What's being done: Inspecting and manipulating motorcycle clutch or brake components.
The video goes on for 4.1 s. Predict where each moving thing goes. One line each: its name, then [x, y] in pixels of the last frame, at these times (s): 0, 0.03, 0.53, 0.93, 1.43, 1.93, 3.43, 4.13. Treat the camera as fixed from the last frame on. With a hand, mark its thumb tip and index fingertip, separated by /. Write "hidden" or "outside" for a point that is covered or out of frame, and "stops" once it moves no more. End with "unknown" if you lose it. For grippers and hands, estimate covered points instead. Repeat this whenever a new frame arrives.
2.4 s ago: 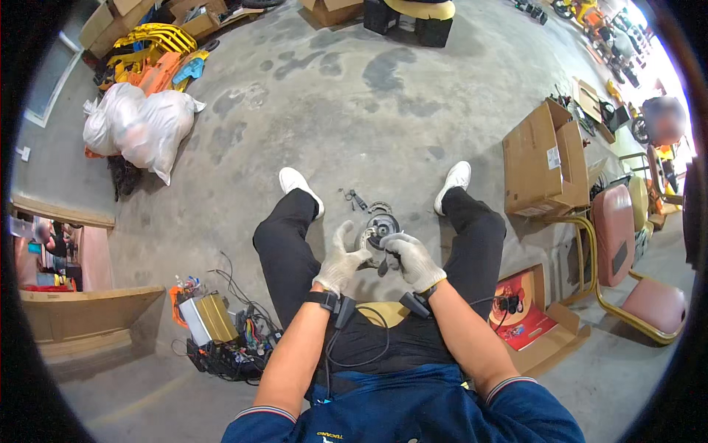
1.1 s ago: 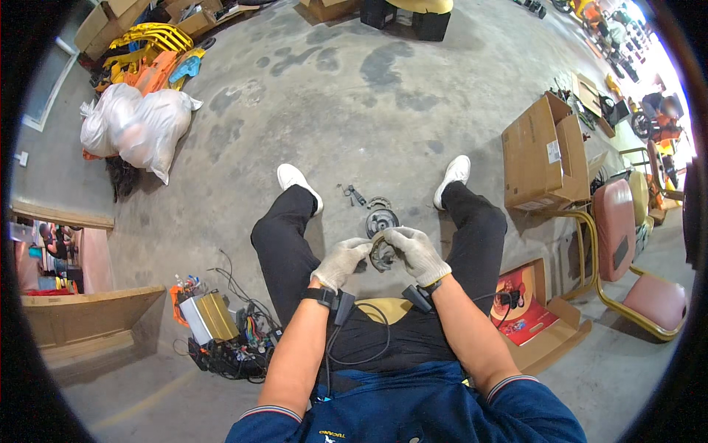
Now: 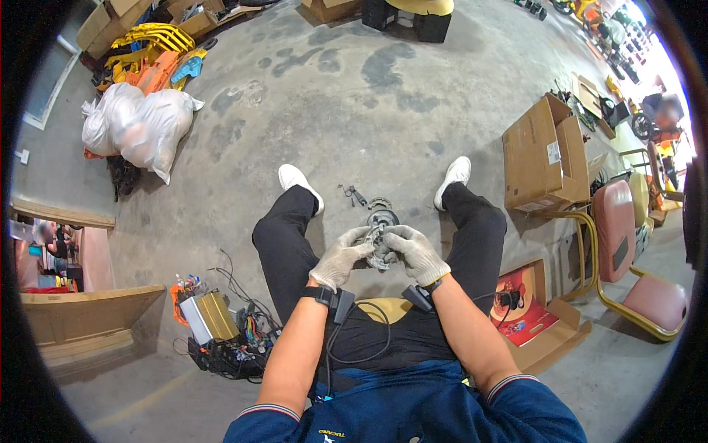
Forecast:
curved metal brake shoe with spring: [375, 246] [375, 246] [376, 248] [375, 248] [373, 253] [373, 257] [366, 259] [366, 257]
right hand: [388, 236]/[383, 231] [388, 236]/[383, 231] [389, 234]/[383, 234] [390, 238]/[384, 235] [388, 240]/[382, 238] [386, 242]/[380, 241] [375, 253]/[370, 254] [382, 249]/[378, 254]

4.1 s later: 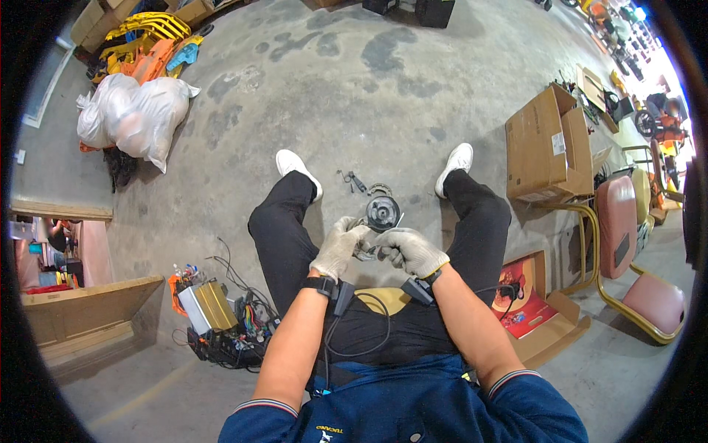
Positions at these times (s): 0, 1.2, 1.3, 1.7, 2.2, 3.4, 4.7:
curved metal brake shoe: [379, 187] [377, 189] [377, 189] [390, 189] [403, 204] [395, 233] [385, 229]
right hand: [381, 238]/[377, 243] [384, 183]/[377, 190] [386, 183]/[378, 188] [395, 183]/[394, 184] [407, 207]/[404, 193] [405, 235]/[392, 224] [387, 238]/[382, 229]

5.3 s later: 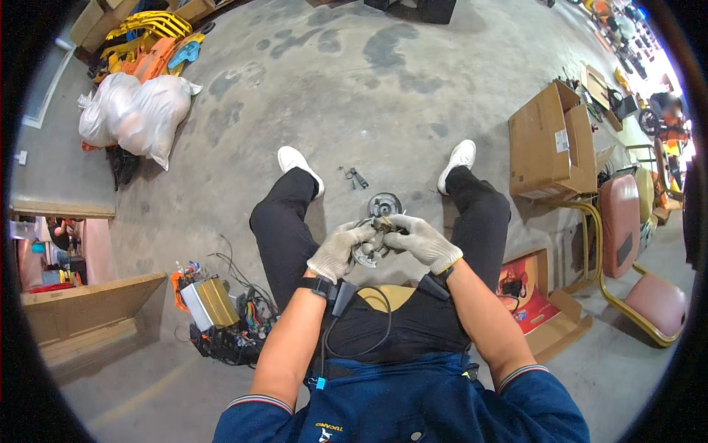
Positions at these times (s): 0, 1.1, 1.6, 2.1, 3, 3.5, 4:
curved metal brake shoe with spring: [361, 250] [368, 247] [369, 240] [368, 236] stops
curved metal brake shoe: [384, 226] [391, 225] [393, 227] [396, 231] [399, 239] stops
left hand: [371, 228]/[378, 226] [382, 233]/[381, 226] [377, 226]/[371, 230] [381, 241]/[385, 228] [379, 244]/[383, 228] [383, 251]/[390, 228] [377, 251]/[383, 226]
right hand: [386, 238]/[379, 226] [395, 221]/[386, 220] [394, 220]/[384, 219] [396, 219]/[385, 222] [393, 218]/[378, 220] stops

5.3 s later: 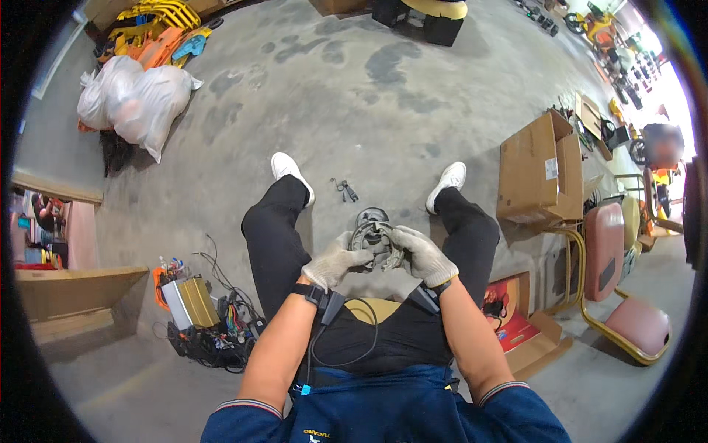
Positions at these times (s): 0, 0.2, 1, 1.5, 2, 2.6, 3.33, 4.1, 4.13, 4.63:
left hand: [373, 252]/[377, 237] [372, 253]/[374, 235] [369, 249]/[373, 235] [371, 249]/[366, 239] [368, 249]/[357, 242] [367, 247]/[366, 243] [369, 248]/[373, 236] [372, 249]/[377, 234] stops
right hand: [393, 231]/[381, 234] [394, 229]/[381, 229] [389, 248]/[381, 242] [381, 248]/[384, 243] [371, 250]/[380, 243] [382, 239]/[380, 244] [389, 237]/[382, 247] [386, 240]/[378, 251] [386, 240]/[377, 250] [391, 237]/[380, 244]

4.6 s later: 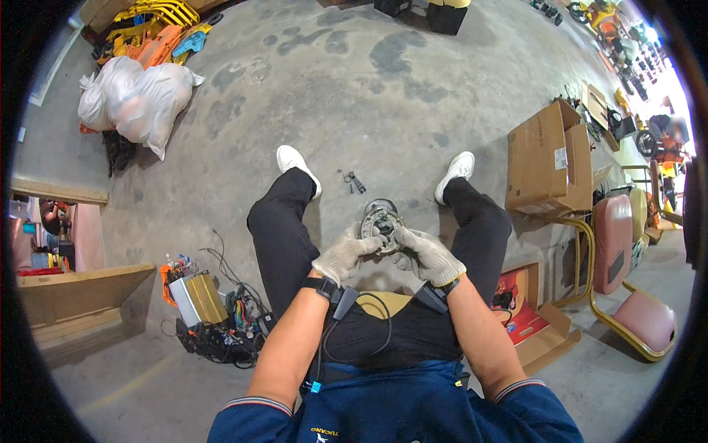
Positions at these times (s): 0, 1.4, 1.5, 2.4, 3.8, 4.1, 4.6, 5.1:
left hand: [379, 241]/[383, 221] [380, 238]/[376, 226] [380, 238]/[376, 225] [374, 229]/[378, 232] [375, 230]/[372, 234] [375, 231]/[368, 232] [378, 232]/[374, 228] [382, 234]/[386, 228]

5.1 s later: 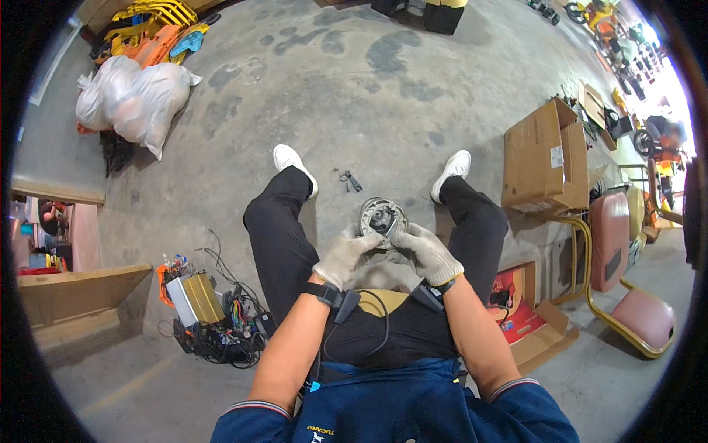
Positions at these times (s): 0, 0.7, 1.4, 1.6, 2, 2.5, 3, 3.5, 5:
curved metal brake shoe with spring: [366, 220] [379, 212] [367, 270] [353, 278] [355, 262] [357, 250] [303, 228] [312, 208] [326, 201]
curved metal brake shoe: [399, 220] [418, 206] [406, 269] [394, 284] [395, 265] [394, 253] [346, 232] [348, 211] [360, 202]
left hand: [378, 232]/[382, 227] [383, 216]/[374, 207] [381, 246]/[383, 238] [371, 253]/[368, 247] [373, 260]/[370, 251] [373, 260]/[370, 242] [316, 242]/[315, 229] [322, 218]/[320, 211] [338, 207]/[334, 204]
right hand: [394, 234]/[388, 233] [406, 235]/[398, 231] [390, 241]/[389, 241] [381, 255]/[381, 255] [390, 245]/[387, 248] [393, 236]/[381, 238] [437, 189]/[430, 191] [398, 215]/[397, 220] [368, 219]/[374, 231]

